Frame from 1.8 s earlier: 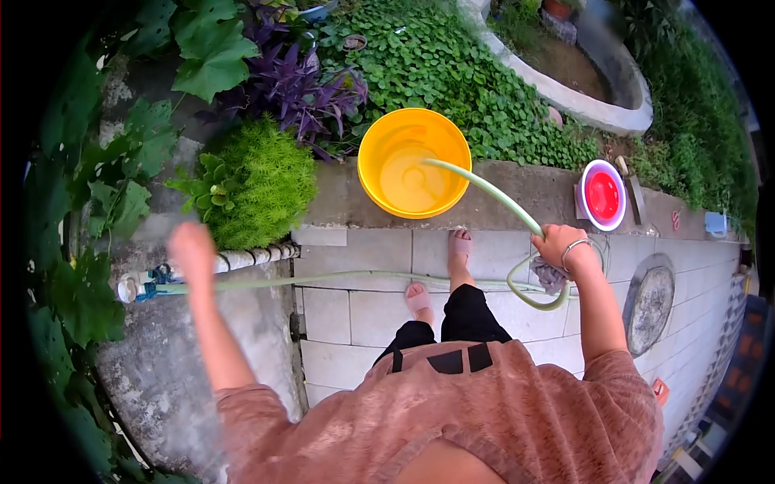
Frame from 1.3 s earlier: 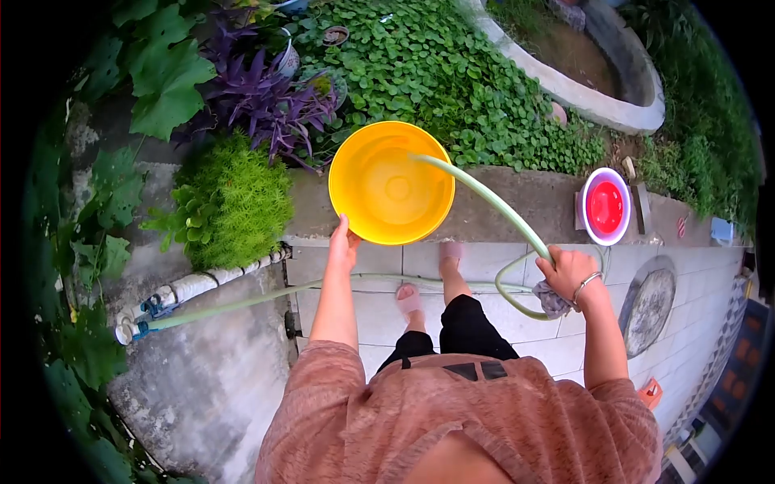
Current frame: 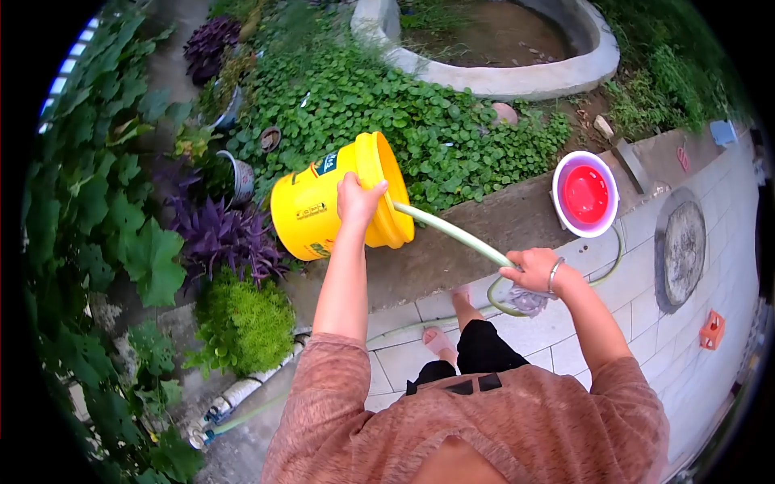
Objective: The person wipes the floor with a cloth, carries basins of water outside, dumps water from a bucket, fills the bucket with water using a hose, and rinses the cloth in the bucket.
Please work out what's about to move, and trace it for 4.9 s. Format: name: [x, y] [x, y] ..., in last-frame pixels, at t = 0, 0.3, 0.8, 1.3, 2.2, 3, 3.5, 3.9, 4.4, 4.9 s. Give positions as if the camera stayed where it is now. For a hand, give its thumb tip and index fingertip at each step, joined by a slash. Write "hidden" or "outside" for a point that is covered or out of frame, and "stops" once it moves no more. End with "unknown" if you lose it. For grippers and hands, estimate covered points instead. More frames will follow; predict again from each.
yellow plastic bucket: [339, 197] [336, 160] [353, 164] [410, 267] [418, 271] [407, 258] [378, 203] [395, 205] [430, 241] [425, 263]
light green garden hose: [484, 248] [490, 242] [507, 247] [521, 335] [472, 387] [541, 318] [545, 243] [559, 237] [535, 267] [434, 318]
gray cleaning cloth: [527, 299] [522, 293] [536, 298] [550, 375] [506, 414] [590, 354] [582, 289] [596, 285] [569, 314] [461, 350]
left hand: [385, 186]/[363, 187] [400, 173]/[382, 162] [371, 172]/[348, 174] [366, 298]/[370, 296] [418, 325]/[410, 316] [400, 257]/[396, 263] [462, 194]/[437, 190] [432, 184]/[412, 190] [407, 294]/[410, 292] [418, 315]/[416, 318]
right hand: [504, 272]/[514, 269] [503, 264]/[511, 264] [519, 269]/[525, 268] [534, 353]/[543, 345] [493, 394]/[508, 383] [565, 332]/[574, 323] [561, 261]/[564, 261] [575, 256]/[578, 256] [550, 286]/[558, 279] [448, 328]/[460, 326]

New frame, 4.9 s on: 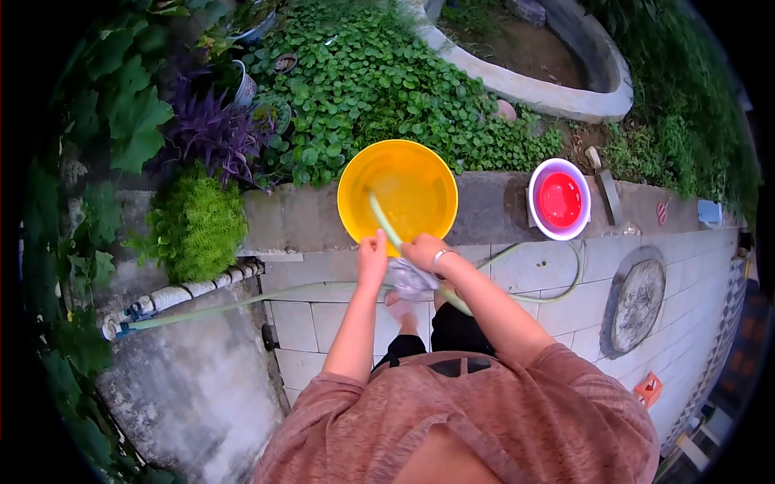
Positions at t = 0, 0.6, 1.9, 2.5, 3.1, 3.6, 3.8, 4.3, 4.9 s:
light green garden hose: [394, 238] [371, 265] [362, 177] stops
gray cleaning cloth: [412, 280] [397, 202] [390, 191] [395, 199] [398, 201] [399, 191] [397, 186] [396, 191] [394, 199]
left hand: [378, 233]/[374, 240] [367, 243]/[360, 245] [400, 195]/[398, 198] [393, 189]/[400, 191] [387, 188]/[395, 188] [387, 191]/[387, 181] [386, 188]/[386, 179] [384, 186]/[389, 183] [382, 195]/[388, 193]
right hand: [405, 249]/[416, 257] [416, 187]/[411, 190] [400, 204]/[404, 203] [399, 179]/[397, 188] [406, 184]/[407, 190] [416, 184]/[417, 184] [426, 181]/[423, 178] [400, 177]/[403, 177] [418, 130]/[421, 132]

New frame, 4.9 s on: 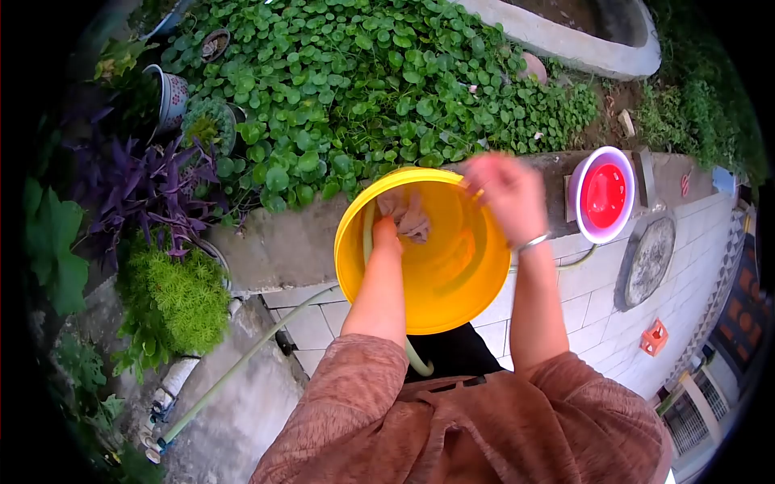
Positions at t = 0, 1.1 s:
right hand: [464, 173]/[466, 171] [424, 194]/[427, 189]

